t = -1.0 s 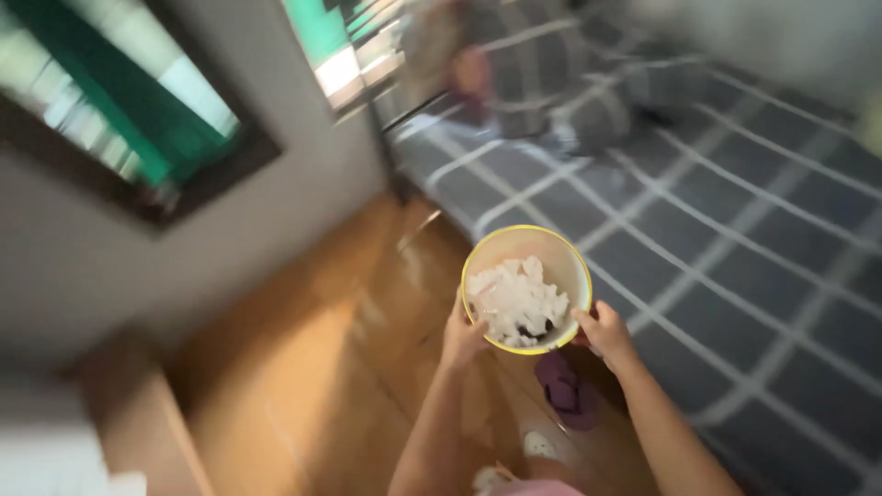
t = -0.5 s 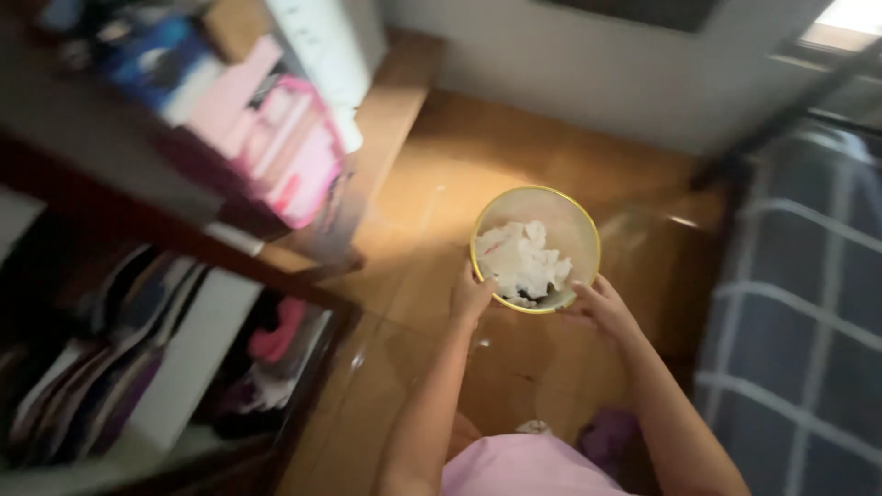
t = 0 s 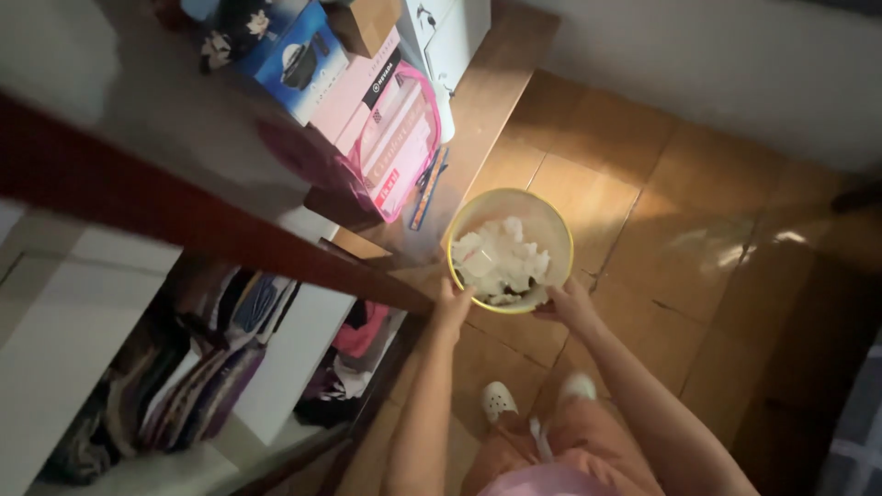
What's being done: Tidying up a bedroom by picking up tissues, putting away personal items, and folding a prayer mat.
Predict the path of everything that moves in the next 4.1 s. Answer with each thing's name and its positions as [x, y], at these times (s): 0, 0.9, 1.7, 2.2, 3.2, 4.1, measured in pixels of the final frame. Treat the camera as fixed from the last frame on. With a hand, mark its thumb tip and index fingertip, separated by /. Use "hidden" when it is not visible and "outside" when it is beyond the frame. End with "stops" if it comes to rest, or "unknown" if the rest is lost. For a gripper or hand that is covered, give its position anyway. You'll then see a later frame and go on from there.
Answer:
small yellow-rimmed bin with tissues: [510, 251] [438, 154] [421, 231] hidden hidden hidden
left hand: [476, 290]/[463, 268] [440, 202]/[430, 200] [483, 257]/[478, 248] [732, 395]/[743, 385] outside outside
right hand: [545, 286]/[538, 276] [468, 186]/[470, 191] [552, 248]/[550, 257] outside/[809, 494] outside outside

